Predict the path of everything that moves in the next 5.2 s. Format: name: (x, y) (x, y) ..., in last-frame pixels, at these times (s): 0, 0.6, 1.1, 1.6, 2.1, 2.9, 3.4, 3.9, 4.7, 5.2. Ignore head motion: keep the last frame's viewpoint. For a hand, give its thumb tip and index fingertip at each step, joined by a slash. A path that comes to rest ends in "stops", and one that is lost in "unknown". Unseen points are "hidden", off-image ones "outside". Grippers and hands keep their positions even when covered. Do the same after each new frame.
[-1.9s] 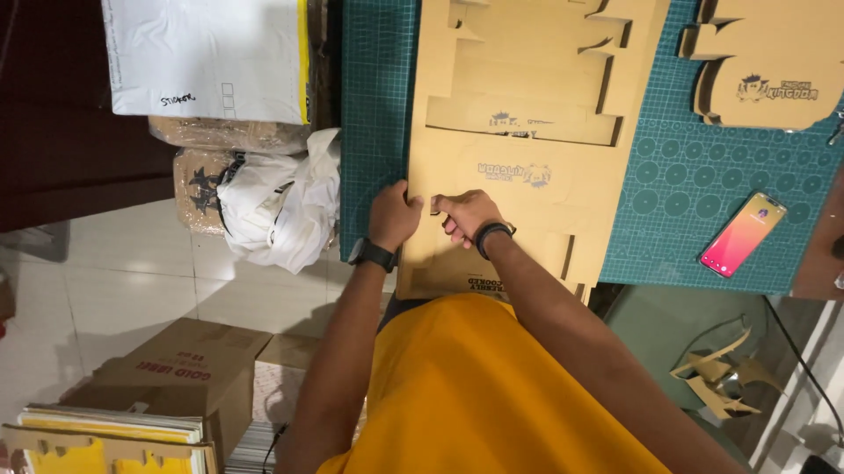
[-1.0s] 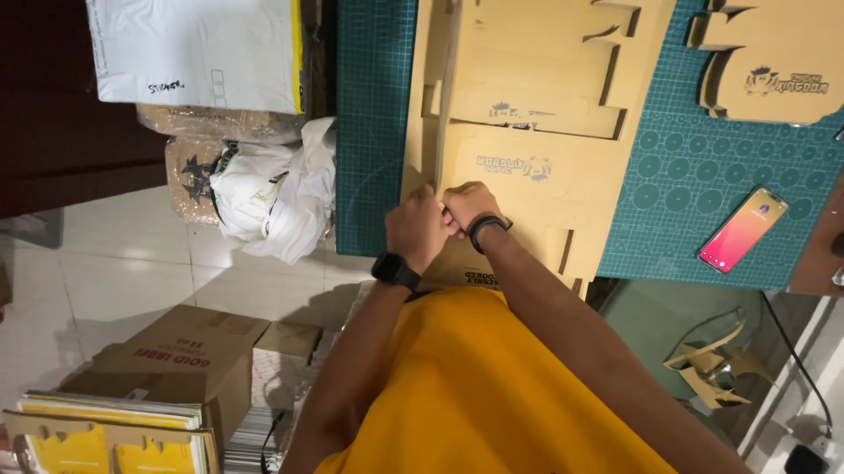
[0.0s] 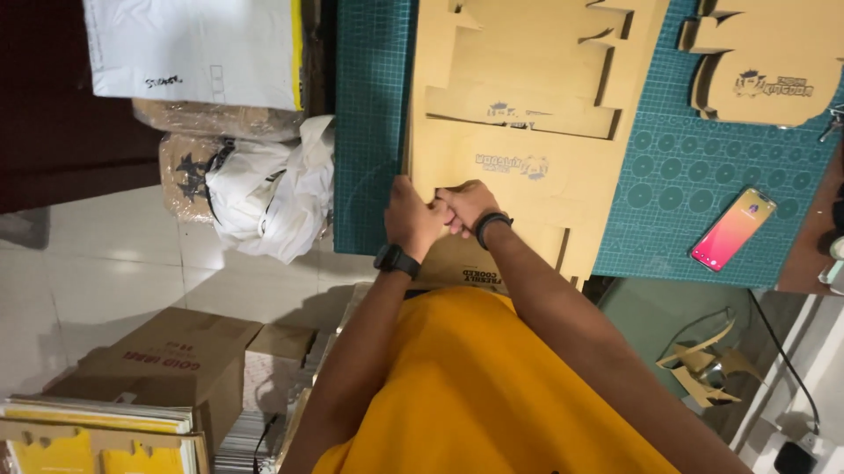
left hand: (433, 204)/(408, 185) (426, 190)/(413, 184) (416, 187)/(404, 182) (415, 190)/(403, 186) (421, 191)/(410, 191) (431, 195)/(407, 187) (437, 199)/(418, 190) (435, 194)/(410, 188) (445, 198)/(417, 191) (462, 211)/(440, 195)
right hand: (435, 196)/(441, 211) (429, 198)/(440, 213) (431, 195)/(439, 217) (428, 192)/(440, 217) (437, 193)/(443, 211) (445, 197)/(446, 216) (457, 236)/(458, 231) (450, 238)/(457, 236) (462, 230)/(469, 239) (460, 233)/(467, 237)

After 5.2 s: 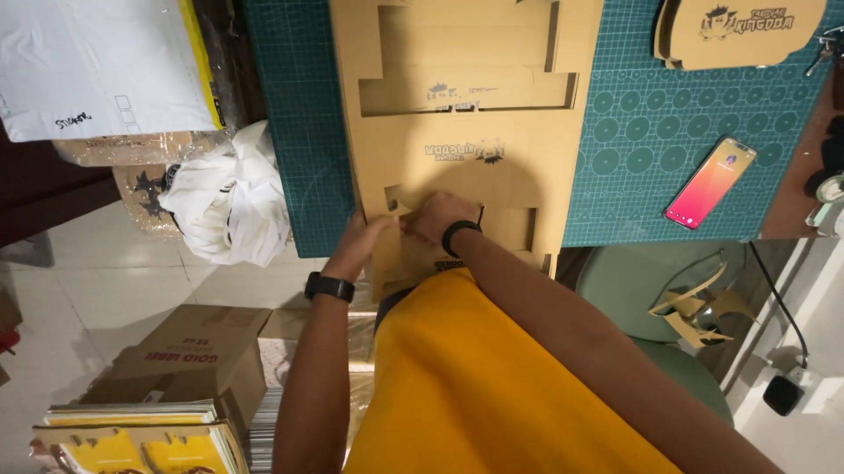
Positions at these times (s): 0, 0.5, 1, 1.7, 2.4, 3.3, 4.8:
left hand: (405, 214)/(387, 194) (384, 192)/(386, 191) (396, 205)/(407, 223) (385, 199)/(376, 199) (379, 194)/(363, 194) (388, 174)/(364, 155) (407, 193)/(393, 194)
right hand: (409, 234)/(421, 234) (424, 221)/(428, 229) (422, 227)/(426, 231) (421, 234)/(424, 241) (382, 201)/(394, 194) (418, 170)/(421, 188) (412, 194)/(419, 196)

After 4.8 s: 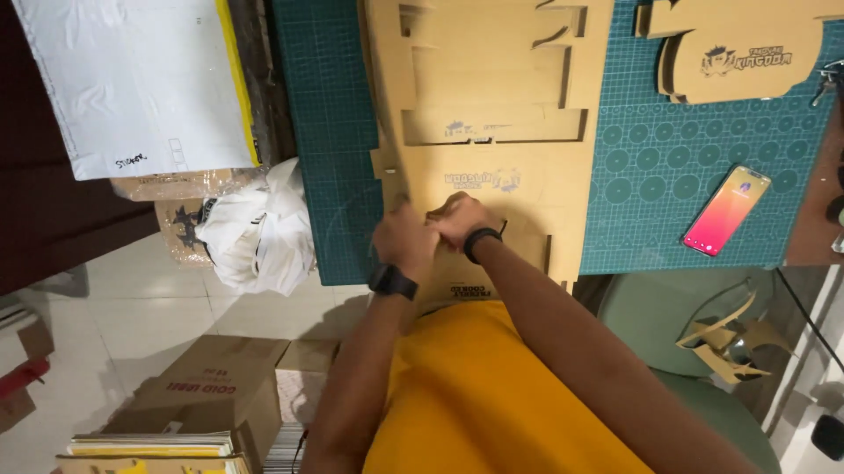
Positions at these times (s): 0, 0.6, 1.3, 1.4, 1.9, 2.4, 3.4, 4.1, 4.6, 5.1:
left hand: (424, 223)/(411, 224) (421, 194)/(408, 189) (393, 181)/(409, 199) (392, 178)/(407, 201) (397, 183)/(410, 210) (415, 193)/(418, 221) (455, 221)/(448, 259) (394, 167)/(400, 168) (388, 153)/(406, 148) (434, 154)/(441, 131)
right hand: (429, 223)/(436, 226) (418, 220)/(433, 237) (411, 211)/(432, 229) (412, 210)/(433, 228) (428, 207)/(435, 216) (424, 216)/(442, 215) (456, 201)/(452, 207) (432, 170)/(443, 188) (433, 157)/(441, 181) (440, 163)/(447, 193)

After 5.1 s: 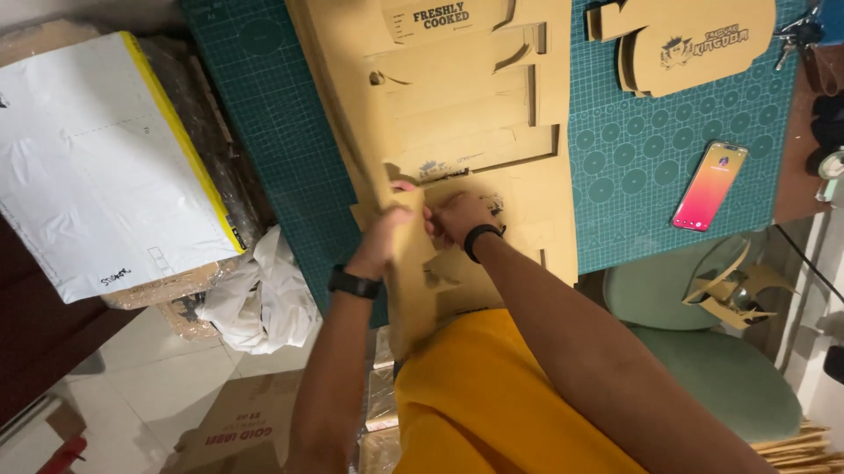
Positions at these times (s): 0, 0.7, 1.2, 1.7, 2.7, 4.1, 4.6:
left hand: (416, 216)/(417, 186) (432, 225)/(435, 209) (379, 253)/(340, 232) (533, 293)/(529, 227) (521, 287)/(517, 210) (545, 228)/(474, 179) (543, 219)/(474, 176)
right hand: (422, 209)/(436, 236) (430, 240)/(437, 229) (527, 226)/(520, 220) (551, 268)/(559, 262) (552, 247)/(542, 247) (576, 218)/(537, 253) (571, 216)/(552, 259)

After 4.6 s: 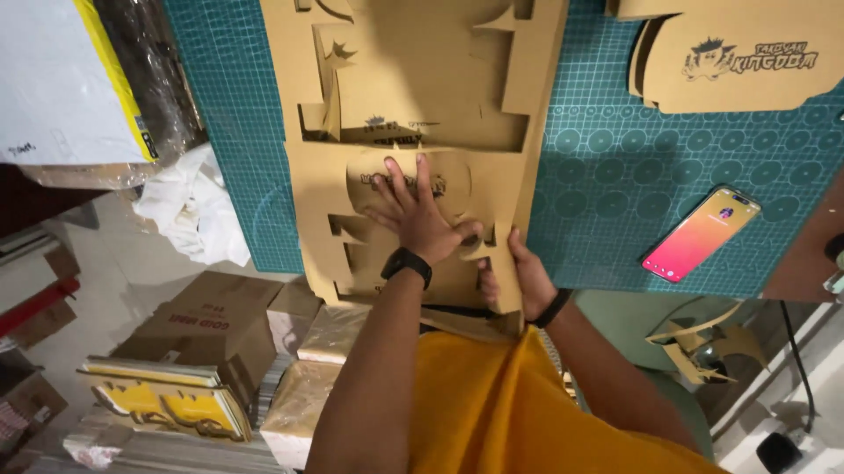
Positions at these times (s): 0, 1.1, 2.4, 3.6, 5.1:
stack of large die-cut brown cardboard sheets: (411, 145) (400, 148) (399, 142) (395, 135) (398, 154)
left hand: (483, 222)/(418, 152) (457, 208)/(402, 163) (481, 243)/(428, 157) (476, 205)/(432, 144) (382, 193)/(368, 167)
right hand: (517, 227)/(480, 267) (468, 225)/(492, 236) (484, 216)/(503, 226) (468, 209)/(492, 232) (483, 230)/(476, 218)

